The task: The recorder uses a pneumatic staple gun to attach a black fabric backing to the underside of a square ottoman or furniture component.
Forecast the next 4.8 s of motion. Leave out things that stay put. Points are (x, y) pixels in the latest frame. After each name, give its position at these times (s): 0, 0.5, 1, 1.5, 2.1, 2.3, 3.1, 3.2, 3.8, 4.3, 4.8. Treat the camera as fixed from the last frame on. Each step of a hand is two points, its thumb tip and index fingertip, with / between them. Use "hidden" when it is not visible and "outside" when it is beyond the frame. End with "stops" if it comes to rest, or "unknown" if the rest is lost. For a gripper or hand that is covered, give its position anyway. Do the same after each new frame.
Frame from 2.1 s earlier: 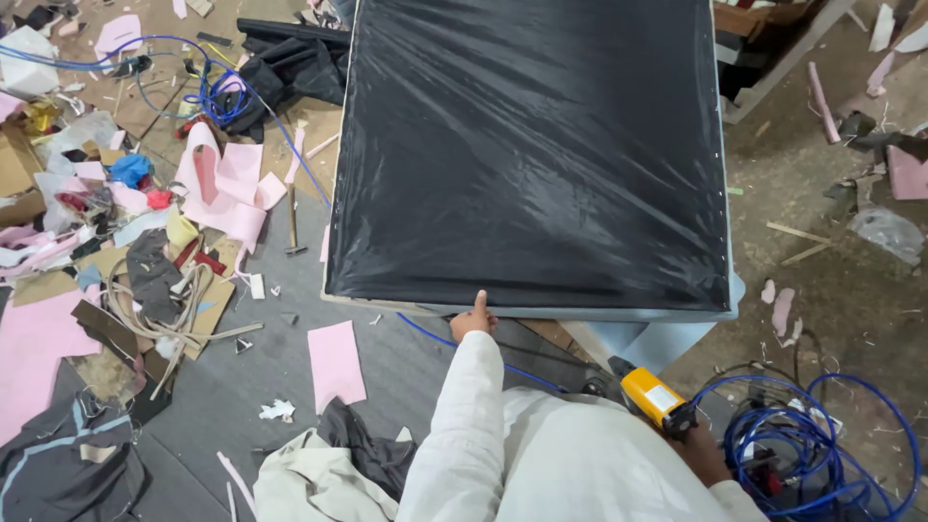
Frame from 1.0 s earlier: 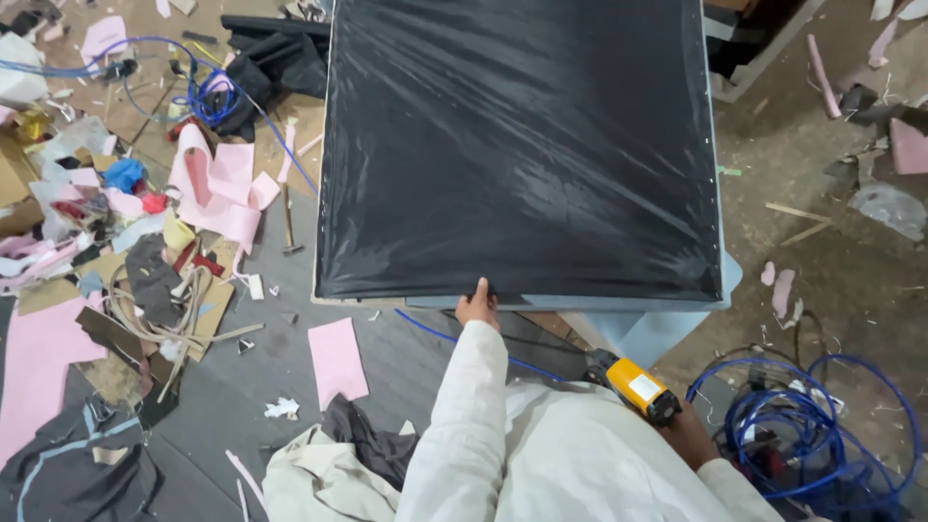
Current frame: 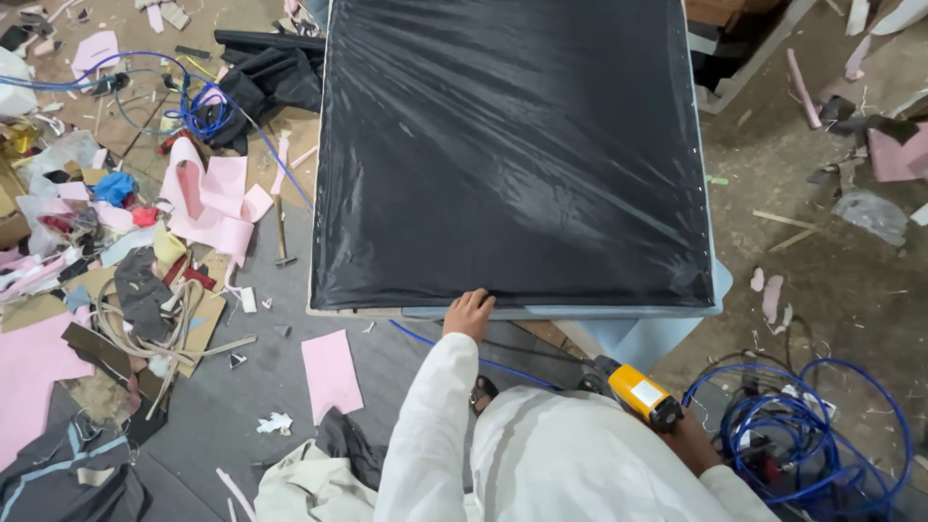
yellow pneumatic staple gun: (639, 391) (630, 397) (630, 403) (622, 400) (550, 345) (539, 342) (533, 320) (547, 319) (640, 319) (716, 327) (572, 318)
black fabric backing sheet: (509, 141) (513, 145) (508, 144) (507, 144) (486, 153) (476, 152) (463, 153) (461, 150) (466, 156) (475, 150) (495, 150)
right hand: (646, 422)/(648, 406) (635, 431)/(635, 409) (636, 435)/(633, 414) (629, 435)/(629, 418) (534, 359)/(551, 363) (519, 354)/(537, 357) (513, 323)/(526, 338) (527, 323)/(542, 341) (617, 322)/(624, 342) (691, 330)/(699, 356) (559, 326)/(573, 338)

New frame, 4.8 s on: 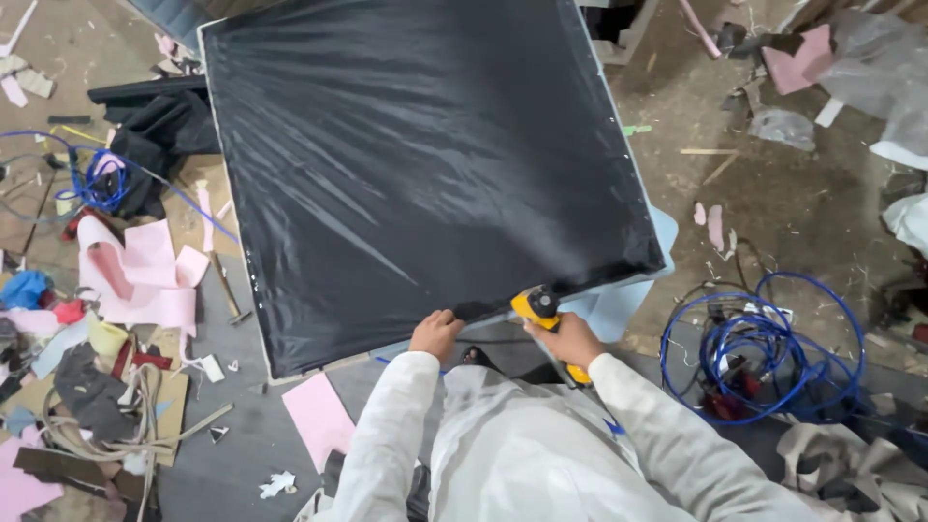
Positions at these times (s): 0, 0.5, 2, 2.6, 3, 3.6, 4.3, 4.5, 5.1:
yellow pneumatic staple gun: (539, 315) (572, 330) (387, 363) (435, 358) (432, 341) (339, 403) (301, 398) (287, 390) (317, 404)
black fabric backing sheet: (420, 162) (421, 151) (347, 170) (356, 176) (329, 171) (333, 170) (339, 175) (334, 175) (342, 177)
left hand: (451, 333)/(462, 323) (372, 345)/(374, 329) (306, 373)/(317, 358) (298, 377)/(306, 363) (297, 373)/(304, 364) (292, 375)/(292, 371) (296, 379)/(306, 367) (291, 383)/(300, 368) (304, 378)/(307, 366)
right hand: (529, 326)/(545, 334) (563, 337)/(564, 341) (364, 366)/(386, 382) (420, 363)/(427, 374) (417, 347)/(430, 372) (321, 412)/(334, 416) (282, 410)/(297, 416) (266, 402)/(282, 403) (295, 418)/(316, 421)

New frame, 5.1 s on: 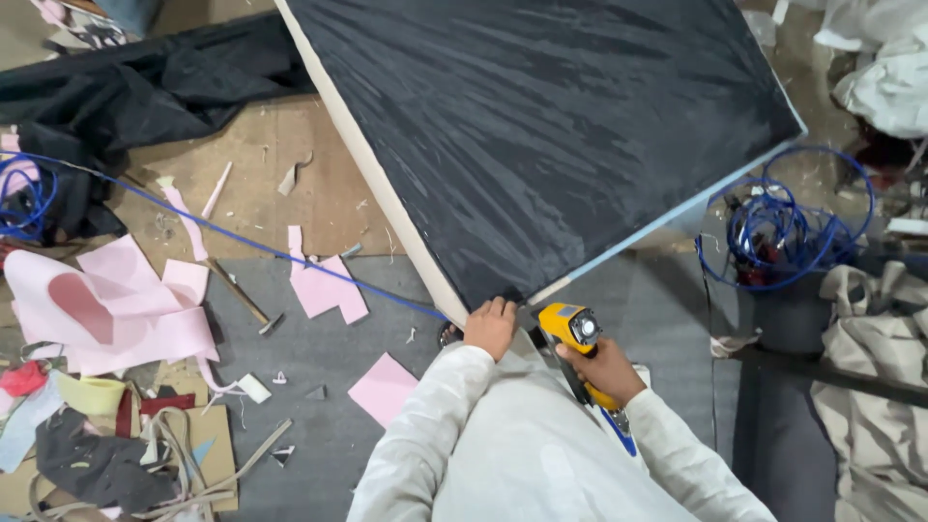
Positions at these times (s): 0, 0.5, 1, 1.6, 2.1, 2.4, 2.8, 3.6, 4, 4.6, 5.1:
yellow pneumatic staple gun: (570, 332) (567, 341) (560, 341) (554, 337) (560, 344) (559, 342) (553, 340) (554, 335) (569, 329) (553, 345) (555, 325)
black fabric backing sheet: (522, 87) (525, 83) (526, 88) (532, 92) (534, 94) (535, 96) (535, 96) (537, 100) (527, 90) stops
right hand: (559, 351)/(567, 352) (558, 363)/(565, 364) (549, 364)/(554, 353) (545, 360)/(549, 348) (552, 369)/(554, 355) (550, 366)/(555, 356) (545, 363)/(551, 355) (546, 359)/(551, 349) (560, 352)/(564, 341) (543, 369)/(551, 362) (543, 341)/(549, 340)

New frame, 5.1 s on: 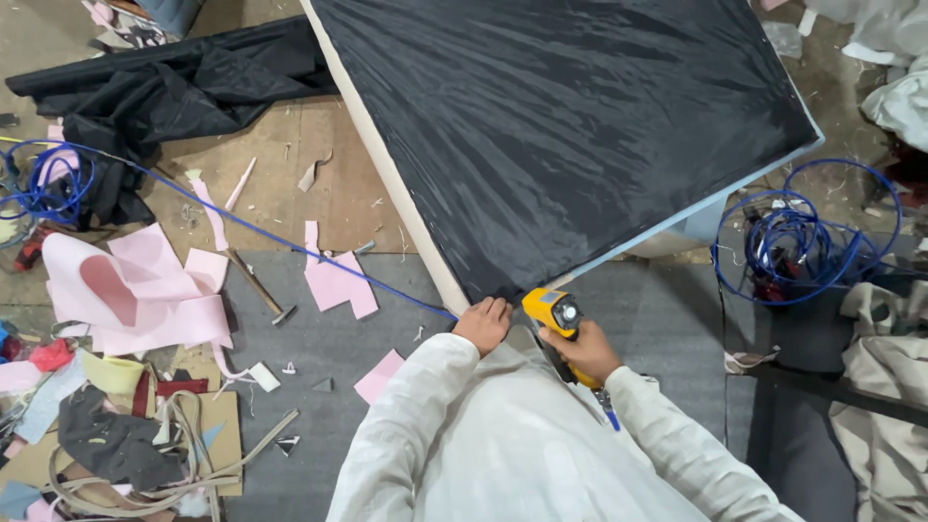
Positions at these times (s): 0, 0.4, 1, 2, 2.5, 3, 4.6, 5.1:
yellow pneumatic staple gun: (555, 318) (550, 314) (563, 304) (537, 325) (516, 376) (398, 307) hidden outside
black fabric backing sheet: (542, 87) (544, 97) (542, 91) (565, 77) (565, 77) (565, 77) (547, 138) (546, 142)
left hand: (503, 324)/(507, 308) (502, 326)/(507, 308) (500, 326)/(506, 305) (428, 371)/(427, 367) (365, 381)/(360, 381) (151, 303)/(152, 307) outside outside
right hand: (542, 333)/(549, 333) (538, 328)/(550, 326) (550, 315)/(564, 322) (525, 344)/(534, 340) (520, 386)/(532, 369) (387, 331)/(407, 311) unknown

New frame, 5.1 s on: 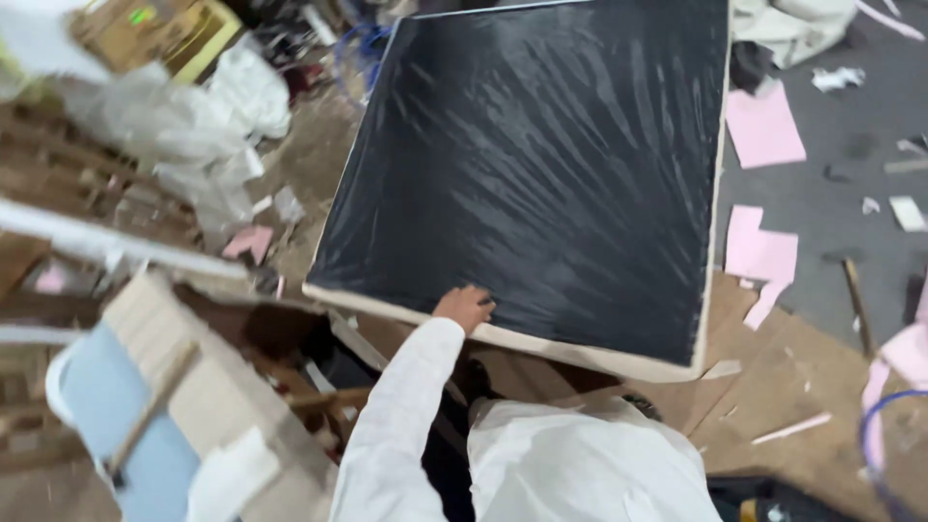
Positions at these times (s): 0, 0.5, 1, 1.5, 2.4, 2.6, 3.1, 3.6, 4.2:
yellow pneumatic staple gun: (760, 512) (612, 467) (608, 488) (621, 500) (607, 510) (611, 506) (608, 508) (619, 477) (585, 485)
black fabric backing sheet: (536, 167) (530, 171) (525, 176) (505, 171) (497, 170) (497, 169) (514, 173) (537, 173) (541, 176)
left hand: (485, 317)/(492, 305) (489, 302)/(493, 299) (516, 314)/(523, 309) (569, 321)/(582, 315) (665, 353)/(669, 347) (665, 369)/(674, 364) (554, 320)/(565, 308) (491, 303)/(493, 301) (469, 312)/(474, 307)
right hand: (737, 483)/(757, 498) (591, 464)/(597, 485) (584, 489)/(607, 500) (597, 500)/(614, 508) (587, 518)/(610, 515) (590, 510)/(617, 514) (589, 512)/(610, 511) (595, 481)/(620, 483) (572, 496)/(596, 490)

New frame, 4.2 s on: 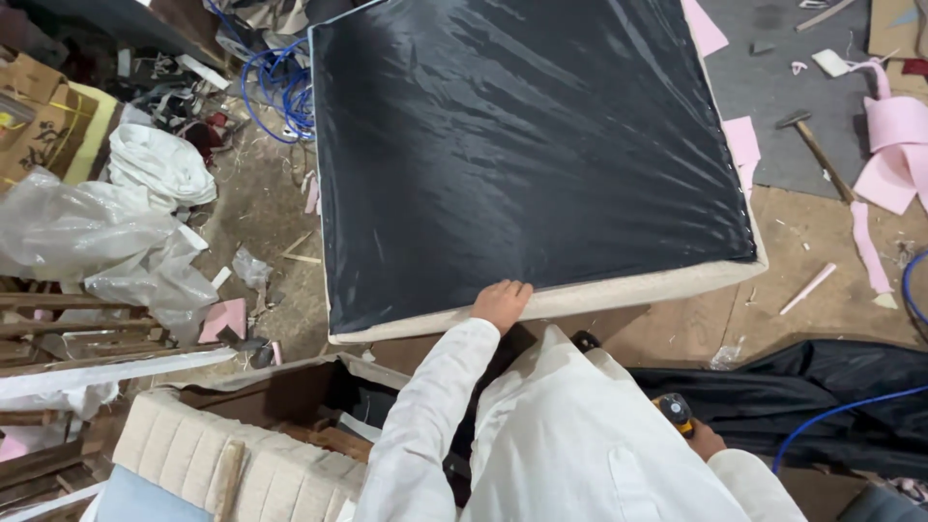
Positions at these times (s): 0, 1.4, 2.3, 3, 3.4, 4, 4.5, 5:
yellow pneumatic staple gun: (673, 415) (594, 315) (581, 307) (737, 346) (727, 316) (728, 281) (721, 284) (612, 292)
black fabric backing sheet: (519, 142) (488, 153) (476, 148) (491, 151) (497, 150) (492, 148) (487, 144) (486, 156)
left hand: (521, 297)/(523, 290) (521, 306)/(524, 300) (525, 305)/(524, 306) (616, 285)/(619, 276) (622, 291)/(628, 278) (620, 293)/(624, 281) (571, 290)/(576, 278) (558, 300)/(563, 294)
right hand: (667, 430)/(682, 415) (579, 333)/(585, 332) (565, 321)/(575, 330) (716, 354)/(719, 367) (711, 332)/(715, 340) (711, 294)/(720, 302) (705, 303)/(709, 307) (596, 310)/(606, 317)

